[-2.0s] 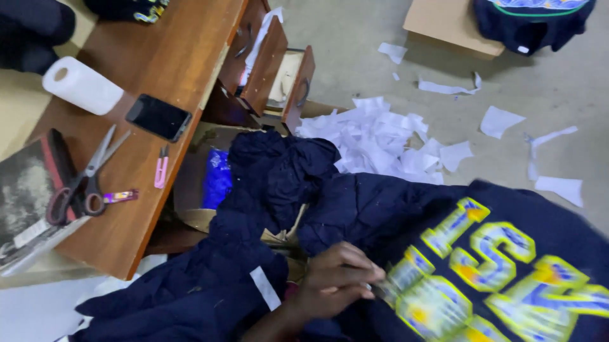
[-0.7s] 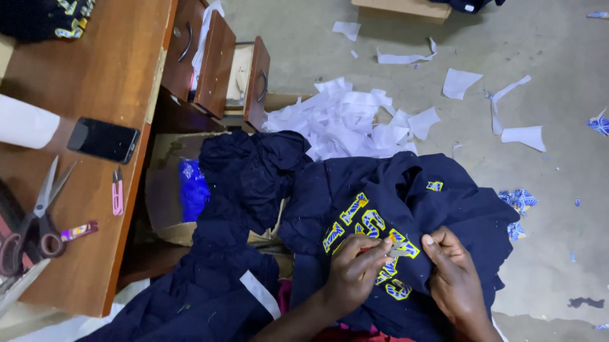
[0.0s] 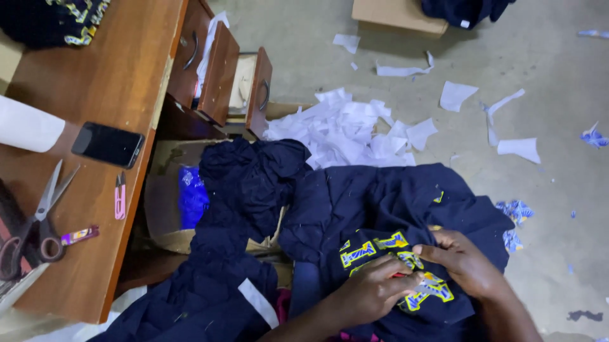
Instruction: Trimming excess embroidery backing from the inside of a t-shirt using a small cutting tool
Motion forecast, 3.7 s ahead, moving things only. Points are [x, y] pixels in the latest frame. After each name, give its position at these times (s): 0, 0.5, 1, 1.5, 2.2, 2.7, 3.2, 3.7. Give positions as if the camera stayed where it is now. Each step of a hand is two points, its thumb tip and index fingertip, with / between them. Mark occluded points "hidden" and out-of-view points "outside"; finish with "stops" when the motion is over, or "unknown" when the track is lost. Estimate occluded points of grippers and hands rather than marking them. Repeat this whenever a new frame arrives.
small metal thread snips: [411, 276] [399, 248] [386, 235] [393, 260] [395, 256] [385, 245] [392, 246] [386, 244]
left hand: [409, 290]/[417, 281] [392, 259]/[395, 238] [385, 250]/[386, 229] [384, 268]/[388, 253] [391, 266]/[398, 254] [380, 257]/[380, 237] [390, 261]/[387, 240] [384, 258]/[381, 238]
right hand: [420, 251]/[419, 255] [429, 241]/[418, 247] [445, 239]/[426, 237] [429, 262]/[418, 259] [417, 246]/[402, 248] [429, 268]/[420, 260] [415, 278]/[414, 265] [425, 283]/[422, 273]

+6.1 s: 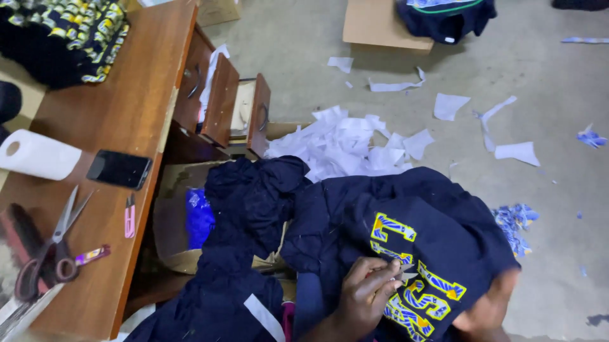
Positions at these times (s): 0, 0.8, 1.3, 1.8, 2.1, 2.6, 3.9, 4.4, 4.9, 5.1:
small metal thread snips: [403, 273] [393, 267] [399, 272] [418, 281] [379, 247] [388, 258] [384, 253] stops
left hand: [397, 282]/[399, 263] [388, 282]/[388, 260] [393, 277]/[397, 266] [406, 292]/[415, 272] [376, 262]/[377, 240] [382, 267]/[383, 253] [379, 264]/[379, 248] stops
right hand: [453, 316]/[433, 301] [432, 307]/[420, 283] [438, 298]/[415, 273] [445, 274]/[419, 271] [448, 286]/[412, 272] [451, 284]/[413, 270] [455, 285]/[417, 275] [458, 282]/[423, 266] [458, 281]/[423, 268] [457, 283]/[419, 272]

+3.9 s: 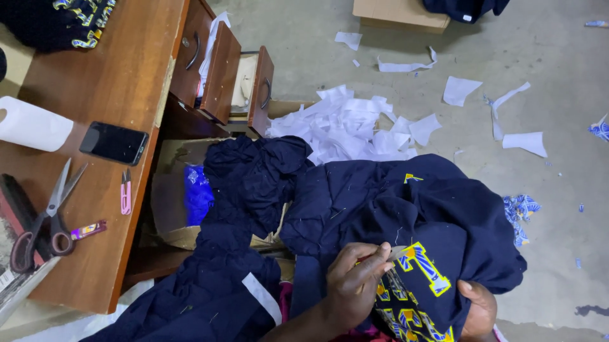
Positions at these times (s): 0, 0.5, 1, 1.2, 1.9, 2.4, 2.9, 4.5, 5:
navy sweatshirt with yellow lettering: [423, 249] [425, 249] [423, 249] [423, 248] [423, 251] [424, 252] [420, 249] [402, 225] [387, 229]
small metal thread snips: [394, 253] [392, 252] [390, 254] [393, 253] [395, 256] [394, 254] [405, 269] [265, 186] [383, 308]
left hand: [387, 263]/[390, 247] [387, 265]/[386, 244] [384, 262]/[386, 249] [386, 263]/[388, 248] [385, 265]/[391, 250] [384, 265]/[391, 250] [396, 276]/[402, 257] [256, 193]/[260, 191] [379, 293]/[384, 279]
right hand: [462, 286]/[423, 274] [466, 284]/[429, 265] [465, 282]/[429, 267] [464, 285]/[425, 271] [466, 288]/[425, 274] [465, 291]/[425, 276] [445, 296]/[417, 271] [495, 249]/[483, 237] [349, 255]/[353, 232]

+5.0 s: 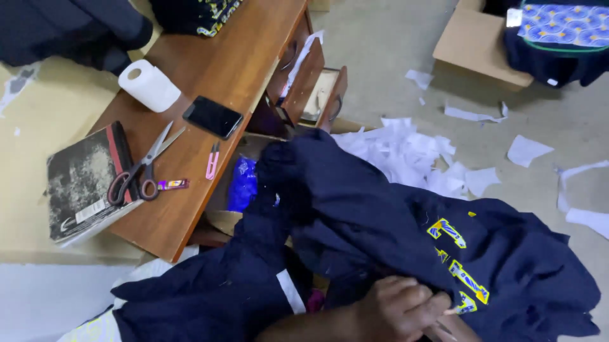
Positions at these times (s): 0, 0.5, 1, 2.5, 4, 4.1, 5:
navy sweatshirt with yellow lettering: [447, 256] [448, 265] [445, 272] [462, 276] [454, 271] [441, 274] [440, 283]
small metal thread snips: [442, 327] hidden hidden hidden outside hidden hidden
left hand: [438, 311]/[448, 298] [301, 224]/[303, 215] [340, 239]/[319, 246] [371, 246]/[367, 236] outside outside [406, 211]/[408, 210]
right hand: [393, 275]/[401, 254] [465, 227]/[432, 252] [509, 223]/[516, 255] [575, 266]/[577, 283] unknown

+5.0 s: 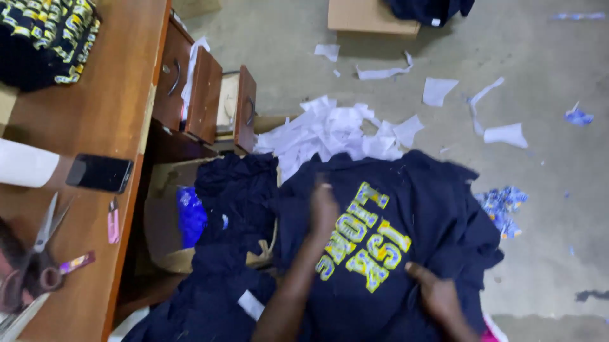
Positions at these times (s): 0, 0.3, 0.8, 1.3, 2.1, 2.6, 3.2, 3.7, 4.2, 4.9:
navy sweatshirt with yellow lettering: [381, 242] [382, 234] [387, 227] [385, 225] [393, 245] [391, 243] [389, 231] [378, 246] [389, 240] [389, 239]
small metal thread snips: hidden hidden [344, 306] hidden hidden hidden [390, 317] outside [377, 267] [380, 261]
left hand: [328, 191]/[331, 190] [340, 191]/[343, 184] [347, 295]/[358, 275] [354, 291]/[356, 284] [384, 316]/[398, 310] [385, 318]/[396, 310] [399, 320]/[398, 306] outside [369, 277]/[370, 248] [370, 268]/[378, 253]
right hand: [420, 279]/[410, 269] [412, 268]/[420, 288] [466, 214]/[457, 220] [405, 285]/[406, 269] [457, 282]/[456, 284] [360, 186]/[357, 192] [470, 252]/[459, 257] [411, 271]/[415, 247] [436, 275]/[425, 263] [432, 274]/[421, 258]

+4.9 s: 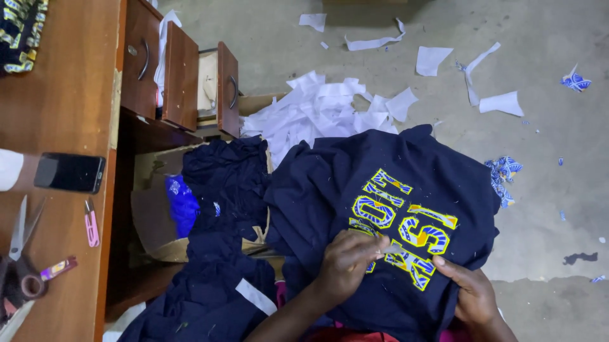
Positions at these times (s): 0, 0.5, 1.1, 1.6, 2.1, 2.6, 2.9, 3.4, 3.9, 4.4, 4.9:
navy sweatshirt with yellow lettering: [395, 223] [399, 223] [397, 220] [395, 225] [393, 226] [389, 226] [387, 222] [384, 223] stops
small metal thread snips: [389, 249] [384, 250] [385, 251] [383, 252] [385, 256] [396, 251] [399, 262] [398, 259] [399, 261] [396, 260] [393, 258]
left hand: [377, 255]/[388, 241] [374, 261]/[382, 240] [383, 260]/[381, 235] [379, 261]/[378, 238] [384, 267]/[382, 242] [389, 259]/[391, 241] [398, 276]/[396, 246] [400, 274]/[395, 252] [396, 273]/[394, 255] [395, 271]/[392, 248] [391, 269]/[391, 247]
right hand: [438, 260]/[427, 243] [448, 261]/[429, 251] [448, 263]/[427, 249] [444, 269]/[428, 251] [429, 277]/[426, 257] [420, 282]/[424, 259] [420, 269]/[430, 240] [415, 268]/[423, 247] [408, 268]/[416, 249] [403, 275]/[413, 255] [403, 279]/[418, 253]

